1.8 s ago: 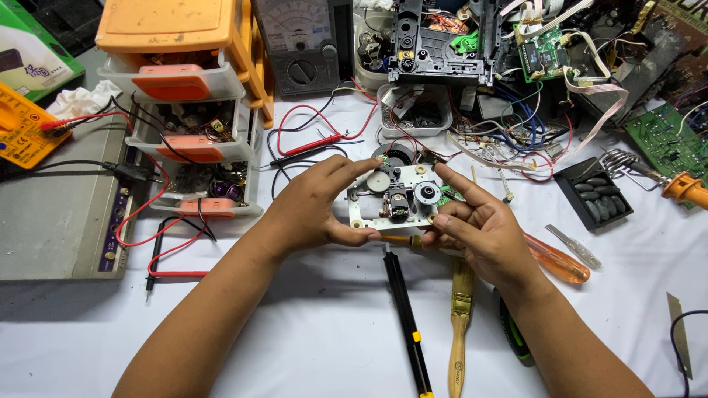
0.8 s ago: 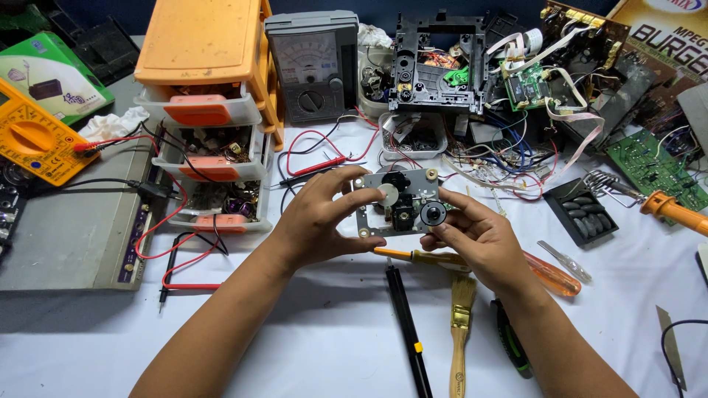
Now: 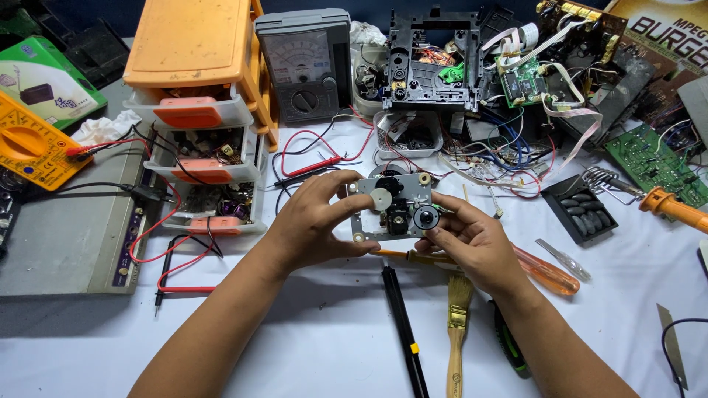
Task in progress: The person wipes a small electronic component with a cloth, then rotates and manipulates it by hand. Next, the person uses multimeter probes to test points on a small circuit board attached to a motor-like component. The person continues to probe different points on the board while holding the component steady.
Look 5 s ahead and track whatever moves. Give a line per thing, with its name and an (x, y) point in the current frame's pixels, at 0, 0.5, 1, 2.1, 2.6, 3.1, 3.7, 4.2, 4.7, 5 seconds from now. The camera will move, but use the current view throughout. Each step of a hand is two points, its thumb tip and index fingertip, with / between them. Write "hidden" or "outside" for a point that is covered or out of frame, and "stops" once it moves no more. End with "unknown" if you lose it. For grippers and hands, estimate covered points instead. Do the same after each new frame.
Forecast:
optical drive laser mechanism: (393, 206) (393, 206) (395, 205) (395, 205) (395, 202) (388, 188) (287, 75) (180, 25) (183, 33) (183, 33)
left hand: (375, 244)/(379, 200) (377, 246)/(389, 202) (377, 243)/(390, 203) (379, 243)/(380, 194) (380, 242)/(377, 179) (371, 228)/(365, 166) (279, 131)/(246, 34) (199, 55)/outside (174, 25)/outside (301, 128)/(298, 83)
right hand: (434, 234)/(426, 196) (434, 234)/(426, 196) (435, 235)/(428, 196) (438, 234)/(431, 195) (439, 228)/(434, 190) (437, 217)/(432, 176) (438, 211)/(434, 168) (459, 208)/(440, 223) (481, 194)/(469, 215) (489, 195)/(489, 156)

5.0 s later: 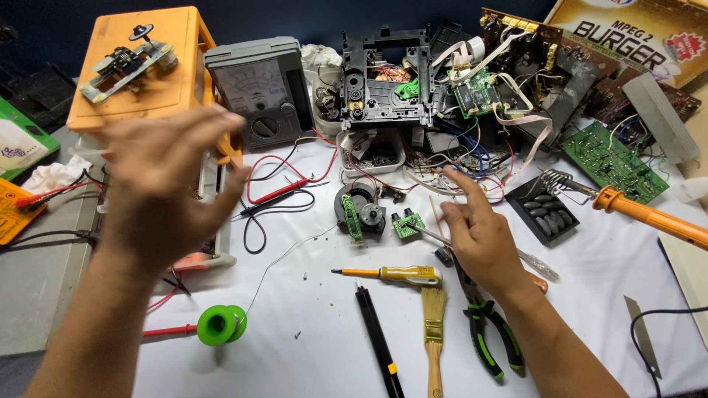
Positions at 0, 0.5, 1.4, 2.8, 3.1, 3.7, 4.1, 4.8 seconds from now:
red multimeter probe: (281, 191) (281, 191) (281, 191) (281, 191) (270, 197) (264, 191) (259, 173) (320, 154)
black multimeter probe: (267, 203) (267, 203) (267, 203) (267, 203) (267, 203) (237, 202) (206, 200) (163, 209)
left hand: (246, 165)/(237, 121) (331, 205)/(343, 184) (329, 220)/(349, 192) (303, 196)/(300, 146) (244, 172)/(237, 142) (207, 203)/(211, 182) (221, 192)/(224, 182) (159, 168)/(183, 150)
right hand: (448, 209)/(445, 170) (432, 221)/(423, 200) (415, 212)/(407, 196) (358, 155)/(337, 135) (296, 181)/(298, 186) (288, 181)/(290, 186) (290, 170)/(281, 164) (328, 175)/(323, 157)

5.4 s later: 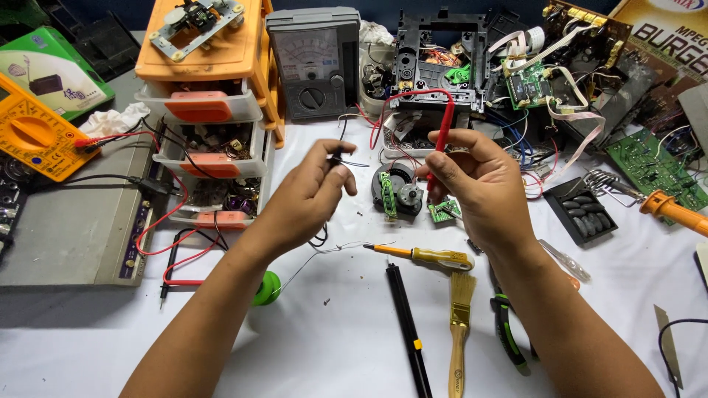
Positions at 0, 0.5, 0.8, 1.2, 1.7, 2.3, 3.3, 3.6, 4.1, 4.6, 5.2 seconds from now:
red multimeter probe: (441, 138) (446, 144) (432, 155) (424, 160) (430, 157) (445, 161) (393, 172) (393, 170) (401, 163) stops
black multimeter probe: (334, 158) (350, 169) (370, 182) (374, 188) (373, 191) (314, 152) (308, 125) (316, 118) (323, 119) (356, 100) (358, 118)
narrow green circuit board: (388, 195) (388, 195) (388, 195) (388, 195) (388, 195) (388, 195) (387, 190) (384, 191) (370, 164) (384, 161) (383, 162)
left hand: (343, 171)/(354, 153) (354, 176)/(365, 164) (372, 196)/(384, 185) (379, 205)/(390, 195) (362, 203)/(373, 194) (316, 167)/(328, 154) (318, 182)/(336, 164) (331, 177)/(313, 113) (344, 169)/(275, 109) (368, 142)/(361, 104) (377, 158)/(376, 150)
right hand: (432, 158)/(431, 139) (435, 162)/(438, 137) (420, 178)/(424, 153) (408, 187)/(413, 161) (415, 182)/(420, 158) (422, 158)/(411, 149) (404, 172)/(382, 174) (403, 174)/(386, 171) (406, 168)/(391, 154) (403, 173)/(399, 158) (398, 174)/(395, 158)

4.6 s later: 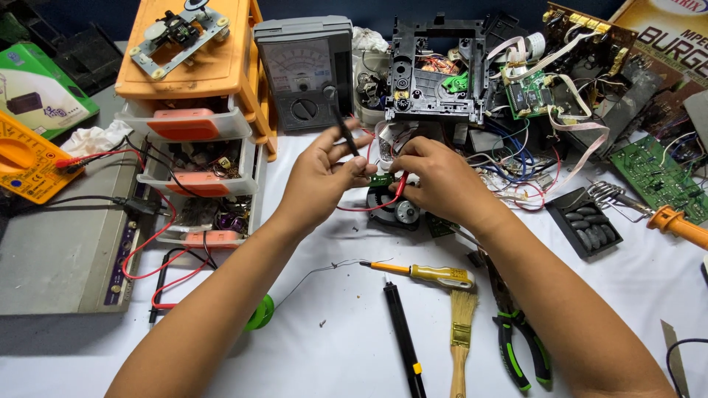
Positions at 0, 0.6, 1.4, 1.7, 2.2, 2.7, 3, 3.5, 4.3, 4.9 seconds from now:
red multimeter probe: (402, 184) (402, 183) (385, 174) (401, 188) (402, 234) (374, 216) (379, 156) (454, 131) (402, 172) (415, 172)
black multimeter probe: (345, 133) (352, 157) (348, 156) (340, 147) (335, 143) (345, 156) (299, 131) (348, 164) (345, 163) (354, 162)
narrow green circuit board: (379, 179) (379, 180) (369, 178) (371, 169) (370, 167) (371, 193) (360, 195) (365, 190) (362, 192) (372, 184)
left hand: (363, 159)/(355, 119) (373, 174)/(372, 166) (367, 172)/(367, 161) (363, 163)/(360, 150) (360, 158)/(353, 140) (369, 174)/(369, 156) (310, 125)/(321, 117) (370, 170)/(371, 169) (367, 168)/(372, 179) (363, 156)/(375, 150)
right hand: (401, 188)/(396, 173) (395, 190)/(392, 174) (389, 175)/(381, 169) (396, 191)/(389, 187) (405, 237)/(394, 233) (386, 224)/(375, 219) (375, 180)/(369, 174) (431, 134)/(439, 125) (385, 174)/(371, 161) (395, 180)/(386, 173)

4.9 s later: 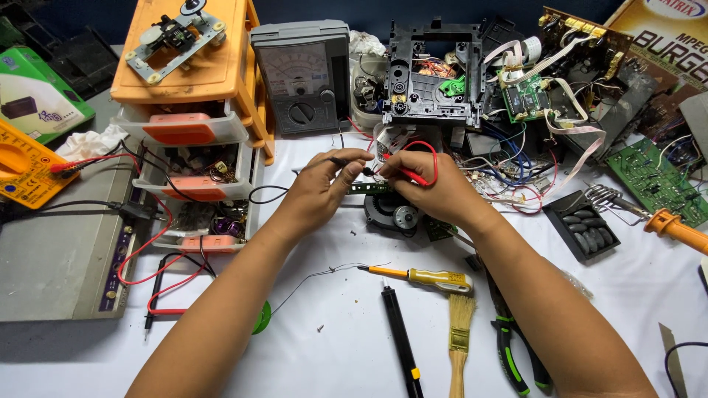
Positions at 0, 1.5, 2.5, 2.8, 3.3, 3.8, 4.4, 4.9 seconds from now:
red multimeter probe: (412, 175) (418, 170) (428, 172) (430, 171) (425, 179) stops
black multimeter probe: (351, 165) (355, 182) (358, 181) (359, 182) (360, 184) (360, 183) (357, 178) (358, 177)
narrow green circuit board: (368, 188) (384, 189) stops
left hand: (359, 160)/(372, 153) (370, 187)/(376, 182) (369, 187)/(374, 180) (371, 187)/(376, 182) (371, 190)/(376, 184) (373, 191)/(378, 185) (366, 185)/(372, 180) (368, 185)/(373, 181)

